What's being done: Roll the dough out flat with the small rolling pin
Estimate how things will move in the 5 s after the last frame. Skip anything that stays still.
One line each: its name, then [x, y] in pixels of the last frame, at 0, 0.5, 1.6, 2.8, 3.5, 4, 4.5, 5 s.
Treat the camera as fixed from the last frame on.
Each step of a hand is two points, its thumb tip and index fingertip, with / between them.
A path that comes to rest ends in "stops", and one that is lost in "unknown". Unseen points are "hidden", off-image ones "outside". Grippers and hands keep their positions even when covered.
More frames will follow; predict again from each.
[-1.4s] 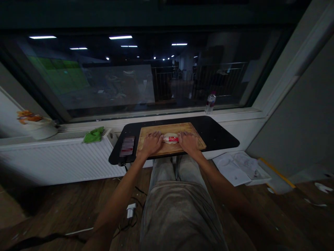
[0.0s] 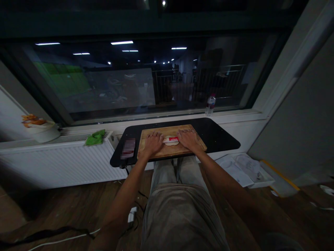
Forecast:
right hand: [178, 132]/[180, 133] [178, 129]/[179, 131] [179, 124]/[180, 126] unknown

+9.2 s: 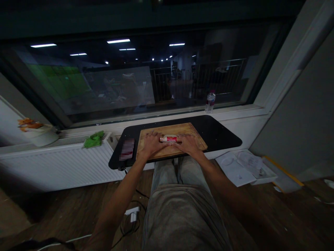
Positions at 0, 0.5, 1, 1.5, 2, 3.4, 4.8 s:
left hand: [169, 143]/[162, 136] [167, 144]/[163, 136] [169, 143]/[163, 137] [167, 144]/[163, 137] [170, 143]/[163, 137] [163, 142]/[164, 138] [161, 139]/[163, 136]
right hand: [172, 142]/[178, 136] [172, 141]/[177, 136] [170, 143]/[177, 137] [173, 143]/[175, 136] [172, 143]/[176, 137] [177, 142]/[176, 137] [177, 135]/[177, 133]

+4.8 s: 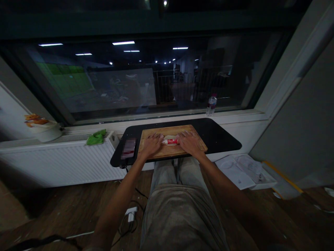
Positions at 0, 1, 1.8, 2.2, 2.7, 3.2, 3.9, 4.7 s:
left hand: [162, 140]/[164, 137] [160, 128]/[160, 129] [161, 136]/[159, 133] [160, 137]/[158, 132] [161, 141]/[158, 135] [164, 142]/[161, 137] [165, 139]/[162, 135] [165, 134]/[167, 131]
right hand: [178, 136]/[177, 135] [176, 127]/[177, 128] [177, 131]/[176, 131] [178, 131]/[177, 132] [177, 131]/[175, 130] [176, 130]/[175, 131] [183, 134]/[183, 136] [179, 141]/[179, 136]

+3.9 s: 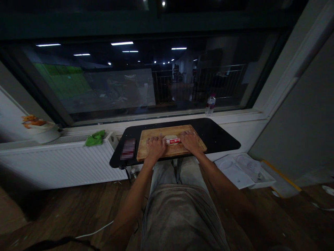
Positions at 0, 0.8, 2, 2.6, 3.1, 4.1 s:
left hand: [164, 139]/[161, 135] [164, 134]/[166, 131] [159, 130]/[161, 124] [161, 132]/[163, 128] [162, 131]/[162, 126] [161, 138]/[160, 137]
right hand: [182, 134]/[182, 136] [179, 141]/[178, 136] [178, 141]/[179, 138] [180, 132]/[180, 131] [181, 130]/[180, 128] [182, 136]/[182, 135]

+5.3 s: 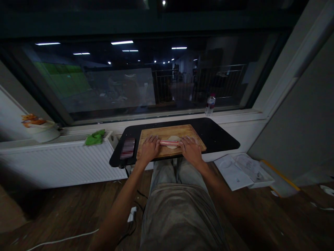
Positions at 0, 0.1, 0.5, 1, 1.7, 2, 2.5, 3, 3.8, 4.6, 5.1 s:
small wooden rolling pin with red and white label: [170, 144] [170, 144] [168, 146] [169, 144] [170, 140] [171, 138] [171, 136] [172, 138] [173, 143] [172, 141] [173, 139]
left hand: [158, 141]/[159, 138] [158, 141]/[159, 138] [157, 144]/[159, 140] [157, 144]/[159, 140] [160, 136]/[161, 134] [161, 134]/[161, 133] [161, 134]/[160, 133] [162, 136]/[161, 136] [163, 136]/[164, 136] stops
right hand: [181, 143]/[179, 138] [181, 144]/[179, 139] [181, 146]/[178, 142] [181, 146]/[179, 141] [181, 134]/[180, 135] [180, 131]/[181, 133] [178, 128]/[179, 129] [180, 131]/[181, 133] [179, 147]/[181, 140] [181, 139]/[182, 136] [182, 131]/[183, 133]

